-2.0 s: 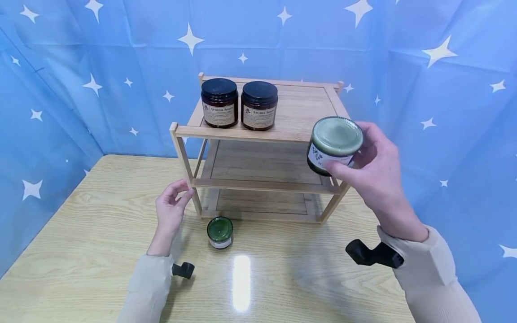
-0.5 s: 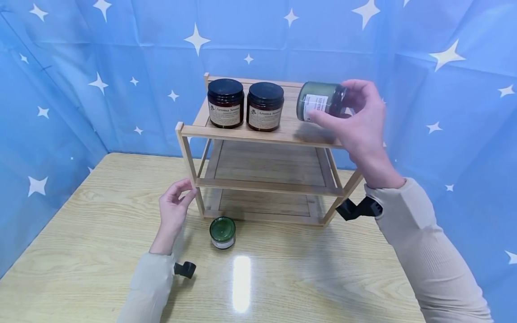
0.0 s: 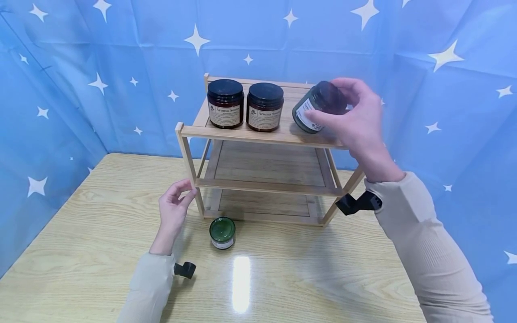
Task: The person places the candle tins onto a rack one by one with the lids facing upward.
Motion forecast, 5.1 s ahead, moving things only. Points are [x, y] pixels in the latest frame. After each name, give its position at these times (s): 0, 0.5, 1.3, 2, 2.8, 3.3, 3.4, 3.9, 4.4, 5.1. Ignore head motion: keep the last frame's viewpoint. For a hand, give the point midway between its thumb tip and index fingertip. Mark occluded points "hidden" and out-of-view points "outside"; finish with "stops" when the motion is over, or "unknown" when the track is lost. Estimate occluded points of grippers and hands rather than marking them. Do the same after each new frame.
green glass candle jar: [318, 108] [311, 109] [304, 108] stops
right hand: [324, 98] [316, 98] [307, 96] [308, 98] [328, 124] [316, 157] [312, 163] [281, 201] [252, 218] [232, 231]

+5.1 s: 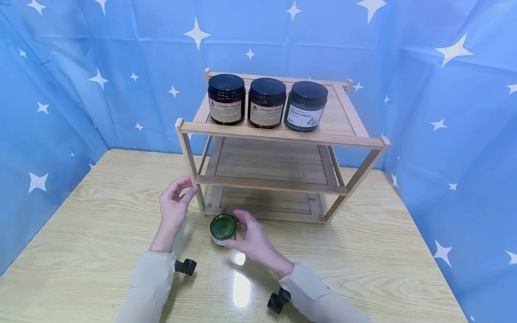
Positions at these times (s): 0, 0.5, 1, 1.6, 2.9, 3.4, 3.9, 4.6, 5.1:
green glass candle jar: [223, 230] [225, 228] [227, 230] [242, 232] [299, 223] [319, 208] [359, 176] [383, 126] [386, 109]
right hand: [233, 229] [228, 229] [229, 232] [245, 235] [303, 223] [325, 209] [364, 172] [385, 112] [387, 101]

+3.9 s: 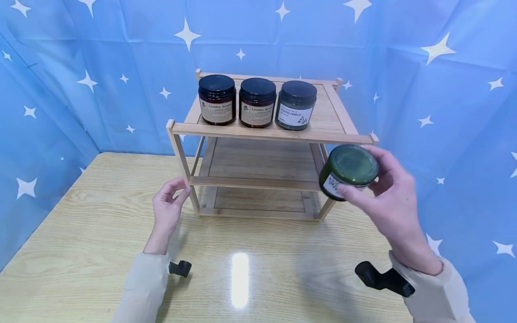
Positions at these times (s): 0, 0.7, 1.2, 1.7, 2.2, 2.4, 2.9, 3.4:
green glass candle jar: [348, 172] [370, 123] [372, 107] [374, 101] [372, 100] [368, 100] [356, 103] [339, 107]
right hand: [353, 169] [372, 109] [373, 99] [376, 100] [373, 97] [373, 97] [360, 96] [340, 101]

